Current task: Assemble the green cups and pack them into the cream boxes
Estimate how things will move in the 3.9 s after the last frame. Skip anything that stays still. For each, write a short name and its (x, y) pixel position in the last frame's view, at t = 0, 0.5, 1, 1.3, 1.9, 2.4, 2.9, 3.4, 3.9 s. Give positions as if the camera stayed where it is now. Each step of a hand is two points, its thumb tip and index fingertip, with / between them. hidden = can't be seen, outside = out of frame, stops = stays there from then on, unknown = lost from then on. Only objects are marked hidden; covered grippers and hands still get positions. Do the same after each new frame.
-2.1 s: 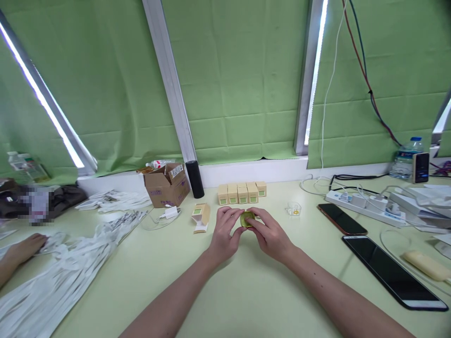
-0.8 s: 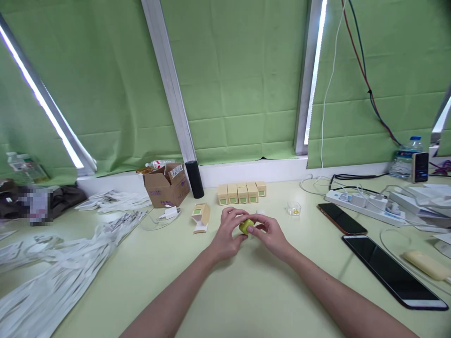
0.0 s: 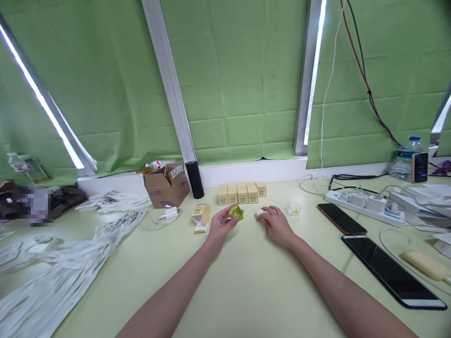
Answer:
green plastic cap: (236, 213) (235, 212) (235, 214) (237, 215) (242, 219) (245, 222) (247, 222) (245, 221) (240, 213)
small white cylindrical insert: (260, 214) (255, 211) (256, 215) (255, 215) (251, 219) (251, 221) (252, 221) (251, 221) (245, 217)
left hand: (239, 217)/(237, 206) (236, 215)/(236, 206) (236, 216)/(236, 206) (237, 214)/(238, 207) (248, 225)/(243, 211) (249, 230)/(245, 214) (250, 230)/(247, 215) (247, 230)/(248, 214) (245, 219)/(243, 209)
right hand: (267, 220)/(257, 221) (253, 223)/(253, 207) (257, 213)/(254, 217) (253, 217)/(253, 213) (250, 217)/(248, 221) (248, 219)/(245, 223) (249, 218)/(246, 222) (248, 219)/(247, 218) (248, 227)/(249, 216)

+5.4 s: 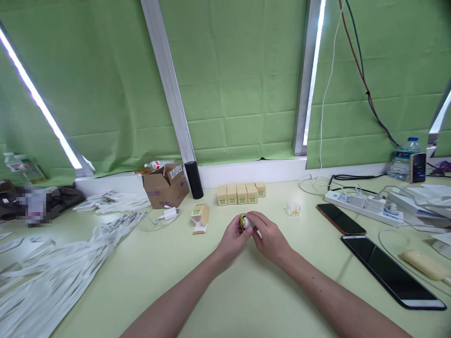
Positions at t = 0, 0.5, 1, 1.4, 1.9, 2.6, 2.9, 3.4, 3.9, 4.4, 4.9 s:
green plastic cap: (242, 223) (246, 221) (246, 224) (245, 222) (246, 227) (235, 211) (235, 210) (231, 208) (232, 209) (235, 210) (241, 215)
small white cylindrical insert: (246, 223) (246, 222) (245, 221) (248, 217) (247, 219) (240, 214) (240, 213) (236, 209) (237, 210) (240, 213) (246, 219)
clear plastic cup: (292, 209) (292, 209) (292, 209) (292, 209) (292, 209) (290, 208) (289, 208) (255, 221) (262, 218) (254, 223) (252, 223)
left hand: (254, 225)/(253, 222) (252, 222)/(251, 225) (245, 218)/(249, 228) (235, 224)/(238, 210) (238, 226)/(248, 221) (236, 213)/(234, 208) (236, 212)/(234, 209) (231, 208)/(231, 208) (232, 209)/(234, 210) (233, 210)/(236, 216) (240, 215)/(242, 217)
right hand: (255, 227)/(243, 217) (251, 228)/(246, 216) (249, 229)/(246, 217) (247, 223)/(247, 220) (248, 221)/(244, 230) (277, 213)/(277, 203) (281, 216)/(283, 211) (256, 229)/(254, 213) (269, 210)/(258, 206) (253, 230)/(252, 216) (248, 232)/(252, 217)

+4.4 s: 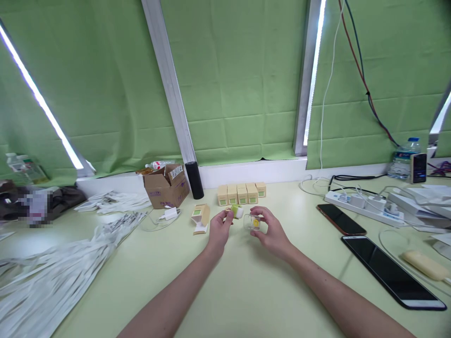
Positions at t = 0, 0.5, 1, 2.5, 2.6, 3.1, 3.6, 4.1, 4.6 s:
green plastic cap: (235, 210) (241, 215) (244, 216) (247, 217) (246, 216) (245, 215) (245, 215) (248, 214) (252, 213)
small white cylindrical insert: (240, 213) (246, 219) (248, 221) hidden hidden hidden hidden (249, 221) (257, 218)
left hand: (233, 210)/(236, 216) (240, 215)/(242, 217) (242, 217)/(243, 218) (249, 223)/(241, 214) (247, 221)/(240, 214) (243, 217)/(240, 211) (244, 218)/(240, 214) (237, 217)/(238, 212) (239, 219)/(239, 213)
right hand: (253, 230)/(251, 216) (248, 232)/(252, 217) (247, 231)/(252, 218) (246, 227)/(254, 216) (246, 229)/(253, 216) (249, 226)/(248, 211) (249, 226)/(248, 211) (253, 220)/(250, 209) (260, 217)/(256, 210)

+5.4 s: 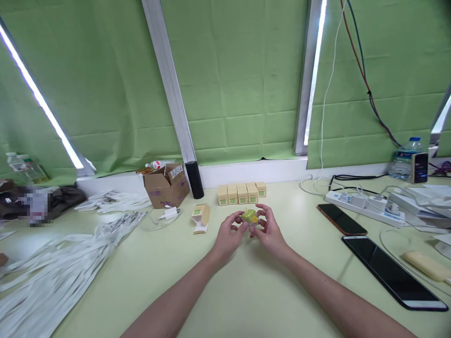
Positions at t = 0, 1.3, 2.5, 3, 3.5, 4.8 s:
green plastic cap: (249, 216) (241, 231) stops
clear plastic cup: (251, 221) (242, 235) stops
cream cardboard box: (201, 217) (199, 208) (244, 201) (243, 214) (245, 227) (243, 214)
left hand: (247, 221)/(244, 214) (213, 214)/(209, 203) (239, 222)/(235, 206) (243, 226)/(241, 210) (234, 225)/(238, 226) (234, 214)/(230, 209)
right hand: (250, 226)/(256, 207) (257, 236)/(252, 220) (244, 237)/(237, 217) (256, 228)/(253, 224) (258, 225)/(256, 209) (255, 225)/(246, 211)

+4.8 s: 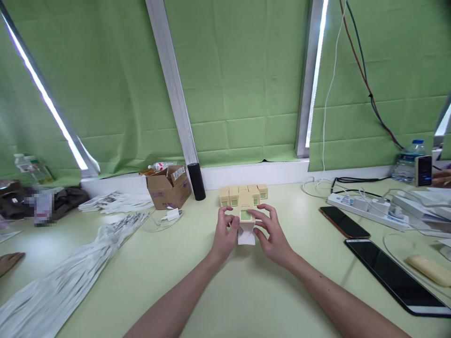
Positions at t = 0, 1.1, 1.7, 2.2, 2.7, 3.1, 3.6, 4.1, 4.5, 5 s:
cream cardboard box: (246, 216) (248, 216) (249, 216) (247, 214) (247, 214) (246, 214) (246, 211) (245, 200) (236, 205) (226, 208)
left hand: (237, 216)/(233, 211) (245, 225)/(246, 213) (250, 231)/(246, 208) (244, 225)/(243, 212) (244, 223)/(243, 213) (243, 222)/(242, 214) (243, 219)/(242, 216) (242, 222)/(239, 205) (235, 215)/(229, 205) (225, 209)/(216, 204)
right hand: (257, 226)/(249, 213) (255, 221)/(251, 211) (256, 220)/(253, 208) (257, 223)/(251, 211) (256, 225)/(251, 212) (252, 229)/(250, 212) (254, 223)/(249, 212) (250, 236)/(243, 216) (248, 250)/(236, 234) (249, 238)/(241, 224)

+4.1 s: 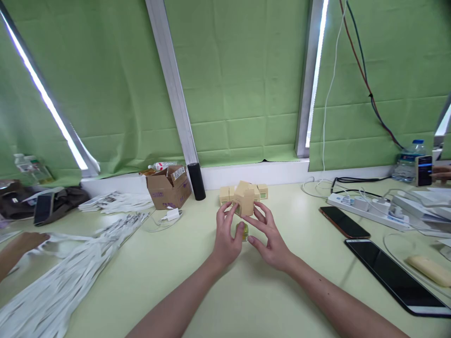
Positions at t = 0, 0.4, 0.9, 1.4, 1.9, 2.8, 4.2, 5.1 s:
green plastic cap: (244, 229) (244, 229) (244, 229) (253, 226) (258, 224) (261, 208) (251, 227) (249, 233)
clear plastic cup: (245, 237) (245, 237) (245, 237) (254, 232) (258, 229) (260, 213) (250, 233) hidden
cream cardboard box: (245, 200) (236, 205) (226, 208) (235, 218) (244, 229) (247, 231) (248, 238) (249, 238)
left hand: (242, 222)/(238, 205) (235, 215)/(229, 205) (225, 209)/(216, 204) (235, 219)/(225, 207) (242, 227)/(234, 213) (241, 224)/(242, 213) (236, 234)/(242, 210) (237, 236)/(244, 211)
right hand: (250, 236)/(243, 216) (248, 250)/(235, 234) (249, 238)/(241, 224) (261, 232)/(255, 222) (263, 231)/(260, 220) (265, 214)/(271, 207) (256, 237)/(250, 227) (253, 227)/(249, 231)

